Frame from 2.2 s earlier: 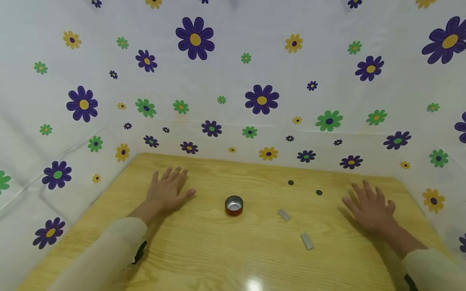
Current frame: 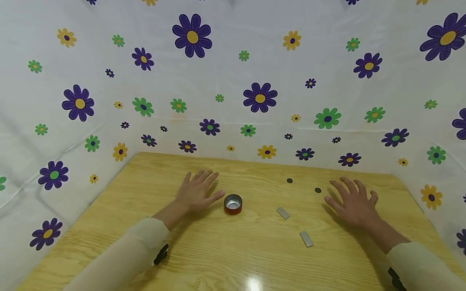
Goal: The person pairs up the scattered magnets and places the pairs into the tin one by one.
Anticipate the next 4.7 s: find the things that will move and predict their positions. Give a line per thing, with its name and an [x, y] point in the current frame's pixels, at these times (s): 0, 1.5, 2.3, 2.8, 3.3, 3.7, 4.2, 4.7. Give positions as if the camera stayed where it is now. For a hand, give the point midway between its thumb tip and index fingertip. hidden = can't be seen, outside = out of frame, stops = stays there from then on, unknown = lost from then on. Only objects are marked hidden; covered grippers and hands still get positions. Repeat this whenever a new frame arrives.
left hand: [214, 180] [244, 196] [251, 199] [256, 201] [259, 204] [262, 207] [269, 208] [271, 210]
right hand: [315, 186] [306, 188] [304, 199] [303, 205] [299, 207] [294, 213] [290, 224] [292, 229]

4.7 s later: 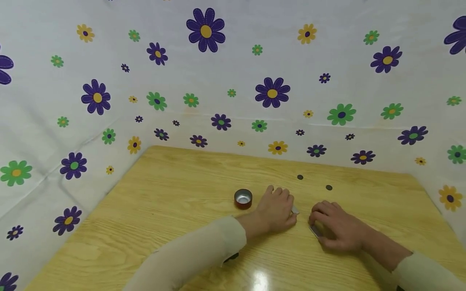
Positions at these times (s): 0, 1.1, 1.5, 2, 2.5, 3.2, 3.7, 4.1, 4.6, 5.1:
silver rectangular magnet: [316, 231] [312, 218] [308, 215] [306, 212] [302, 210] [299, 209] [295, 209] stops
left hand: [281, 206] [275, 205] [274, 206] [275, 205] [275, 205] [275, 205] [275, 205] [275, 206] [268, 202] [251, 192]
right hand: [302, 225] [298, 215] [296, 212] [293, 208] [290, 207] [287, 206] [284, 206] [283, 206] [282, 206] [278, 206]

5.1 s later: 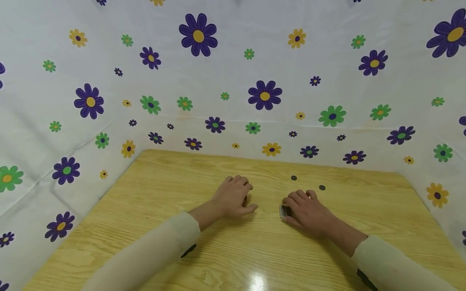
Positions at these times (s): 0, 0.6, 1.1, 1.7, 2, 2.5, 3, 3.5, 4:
left hand: [245, 194] [233, 196] stops

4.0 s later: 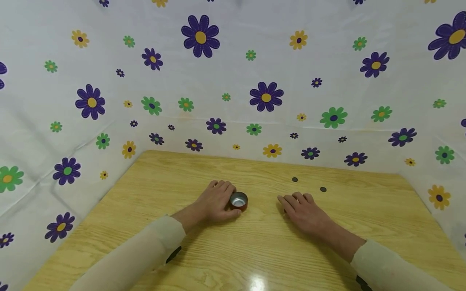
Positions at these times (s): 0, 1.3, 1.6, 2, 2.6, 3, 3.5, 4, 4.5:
small round red tin: [239, 202] [243, 203] [247, 204] [249, 204] [254, 205] [256, 205] [257, 205] stops
left hand: [231, 198] [236, 200] [239, 200] [241, 201] [246, 202] [247, 202] [247, 202] [249, 203] [252, 203]
right hand: [271, 201] [272, 201] [271, 200] [269, 200] [268, 200] [267, 201] [263, 198] [262, 199] [257, 198]

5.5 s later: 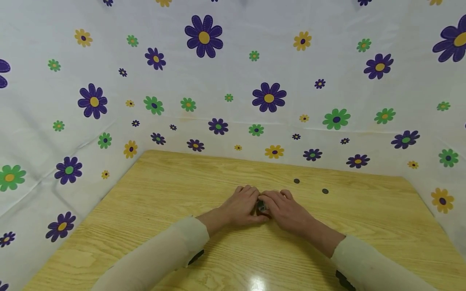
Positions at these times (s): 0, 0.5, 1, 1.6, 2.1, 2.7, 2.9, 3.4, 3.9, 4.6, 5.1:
left hand: [255, 205] [255, 205] [255, 205] [255, 204] [257, 204] [255, 204] [255, 203] [264, 198] [276, 192] [287, 185] [290, 189]
right hand: [252, 201] [255, 203] [255, 206] [255, 209] [261, 208] [280, 204] [289, 202] [302, 193] [310, 188] [311, 189] [310, 192]

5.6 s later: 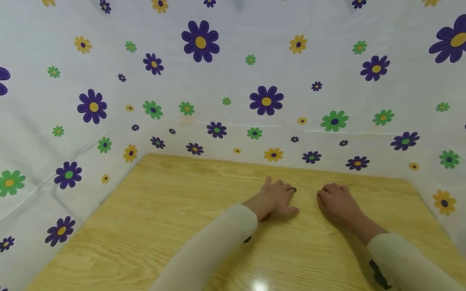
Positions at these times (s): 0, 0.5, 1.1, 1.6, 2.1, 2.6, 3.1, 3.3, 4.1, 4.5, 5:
round black magnet: [294, 189] [293, 191] [292, 191] [292, 191] [292, 191] [291, 191] [291, 193] [292, 196] [290, 199] stops
round black magnet: [319, 194] [314, 194] [309, 194] [303, 193] [297, 193] [296, 193] [294, 195] [295, 197] stops
left hand: [285, 197] [283, 197] [283, 198] [283, 198] [283, 198] [279, 191] [262, 199] [258, 204] [253, 205] stops
right hand: [307, 193] [301, 193] [295, 193] [290, 192] [285, 191] [284, 191] [283, 193] [283, 195] stops

